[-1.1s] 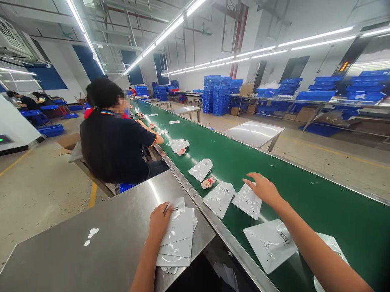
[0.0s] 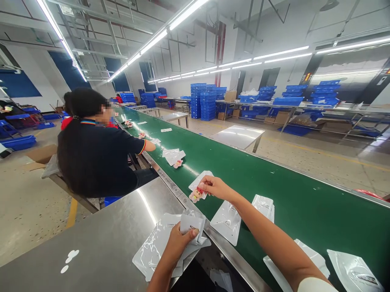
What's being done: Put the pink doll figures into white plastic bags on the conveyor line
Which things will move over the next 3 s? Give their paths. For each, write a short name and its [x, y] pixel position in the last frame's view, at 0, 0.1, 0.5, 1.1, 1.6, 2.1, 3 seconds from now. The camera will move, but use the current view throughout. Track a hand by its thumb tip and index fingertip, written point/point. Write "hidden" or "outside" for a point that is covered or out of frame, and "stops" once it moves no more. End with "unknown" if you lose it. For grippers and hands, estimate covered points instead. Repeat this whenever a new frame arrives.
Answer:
pink doll figure: [197, 195] [196, 203] hidden hidden hidden hidden hidden
pink doll figure: [178, 164] [178, 164] [178, 164] [178, 164] [178, 164] [190, 179] hidden
white plastic bag: [193, 225] [195, 225] [195, 224] [243, 210] stops
white plastic bag: hidden hidden [163, 241] [167, 233] [167, 224] [170, 215] [202, 223]
left hand: [198, 228]/[195, 228] [200, 228]/[197, 226] [209, 228]/[207, 220] [164, 215]/[163, 215] [170, 213]/[166, 204] [179, 217]/[181, 219] [207, 223]/[205, 213]
right hand: [199, 188]/[200, 190] [198, 195]/[199, 196] [201, 226]/[206, 231] [231, 188]/[232, 185] [171, 210]/[173, 211] [191, 172]/[195, 177] [201, 221]/[204, 224]

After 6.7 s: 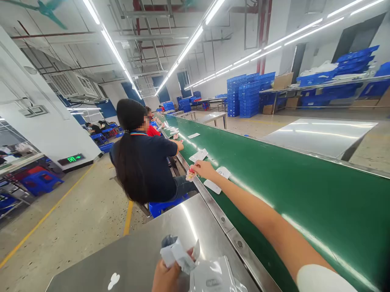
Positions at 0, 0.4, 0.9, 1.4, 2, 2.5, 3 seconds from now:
white plastic bag: [177, 254] [204, 274] outside outside outside outside hidden
left hand: [181, 257]/[185, 259] [208, 291]/[207, 289] outside outside outside/[202, 286] outside outside
right hand: [192, 166]/[195, 169] [212, 256]/[216, 258] outside outside outside unknown

